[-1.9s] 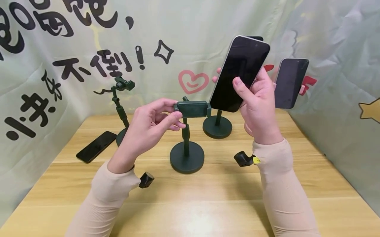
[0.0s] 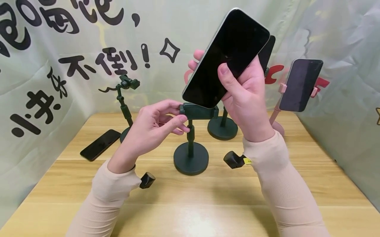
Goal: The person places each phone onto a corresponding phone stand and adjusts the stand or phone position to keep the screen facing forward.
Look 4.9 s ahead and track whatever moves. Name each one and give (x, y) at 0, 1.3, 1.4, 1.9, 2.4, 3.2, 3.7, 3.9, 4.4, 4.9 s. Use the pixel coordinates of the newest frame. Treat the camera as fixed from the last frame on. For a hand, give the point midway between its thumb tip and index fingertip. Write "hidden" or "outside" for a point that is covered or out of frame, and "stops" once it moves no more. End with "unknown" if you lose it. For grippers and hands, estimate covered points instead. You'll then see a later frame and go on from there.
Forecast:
silver-edged smartphone: (226, 58) (215, 69) (215, 69) (213, 73) (211, 74) (212, 77) (212, 81) (211, 83) (207, 96) (205, 105)
right hand: (224, 53) (214, 63) (214, 63) (211, 68) (213, 60) (217, 53) (216, 56) (215, 58) (210, 74) (208, 84)

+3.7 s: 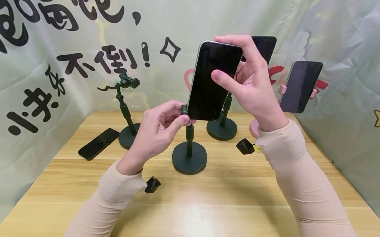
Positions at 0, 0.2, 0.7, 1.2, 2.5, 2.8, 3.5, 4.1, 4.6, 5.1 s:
silver-edged smartphone: (214, 81) (213, 83) (208, 96) (206, 105) (205, 106) (203, 105) (202, 102) stops
dark green phone stand: (190, 141) (189, 141) (190, 141) (190, 143) (197, 141) (198, 142) (195, 141) stops
left hand: (193, 115) (192, 114) (192, 114) (192, 114) (192, 114) (191, 112) (190, 110) (190, 107) (188, 110) (186, 108)
right hand: (218, 56) (218, 58) (212, 74) (210, 84) unknown

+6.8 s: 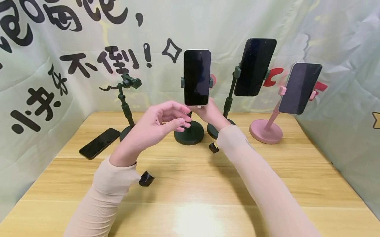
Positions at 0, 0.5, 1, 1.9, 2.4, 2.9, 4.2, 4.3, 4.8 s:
left hand: (189, 117) (190, 119) (189, 119) (185, 118) (154, 109) (124, 102) (126, 94) (126, 94) (129, 97)
right hand: (191, 106) (190, 103) (190, 101) (192, 102) (196, 106) (163, 118) (131, 116) (132, 116) (134, 119)

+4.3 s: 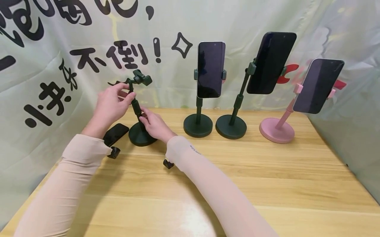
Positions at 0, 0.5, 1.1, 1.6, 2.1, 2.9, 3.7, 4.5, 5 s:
dark green phone stand: (136, 107) (139, 109) (145, 113) (151, 117) (157, 121) (171, 129) (188, 134) (202, 134) (202, 135)
left hand: (135, 90) (138, 93) (145, 97) (151, 101) (158, 106) (171, 112) (187, 113) (199, 117) (194, 119)
right hand: (140, 112) (142, 116) (148, 119) (154, 124) (160, 129) (171, 132) (188, 134) (202, 133) (202, 133)

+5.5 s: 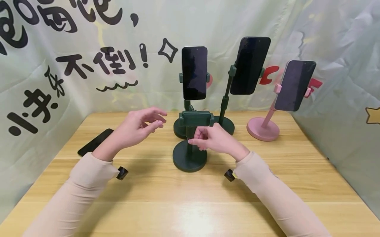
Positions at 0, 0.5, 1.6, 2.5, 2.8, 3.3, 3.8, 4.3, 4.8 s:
black smartphone: (96, 143) (96, 143) (96, 143) (91, 143) (95, 145) (101, 149) (110, 153) (126, 159) (136, 159)
left hand: (167, 121) (144, 117) (91, 132) (92, 149) (95, 151) (102, 155) (112, 160) (128, 164) (134, 163)
right hand: (196, 144) (187, 161) (151, 159) (144, 152) (143, 152) (143, 148) (142, 144) (142, 145) (145, 149)

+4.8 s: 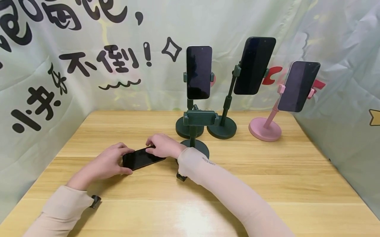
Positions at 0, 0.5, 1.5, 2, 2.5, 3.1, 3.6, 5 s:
black smartphone: (143, 157) (146, 158) (153, 160) (153, 160) (154, 160) (154, 160) (155, 163) (151, 151)
left hand: (136, 162) (136, 158) (139, 158) (141, 158) (141, 158) (141, 158) (141, 153) (136, 148)
right hand: (148, 148) (153, 152) (157, 158) (154, 158) (154, 160) (152, 157) (150, 157) (145, 147)

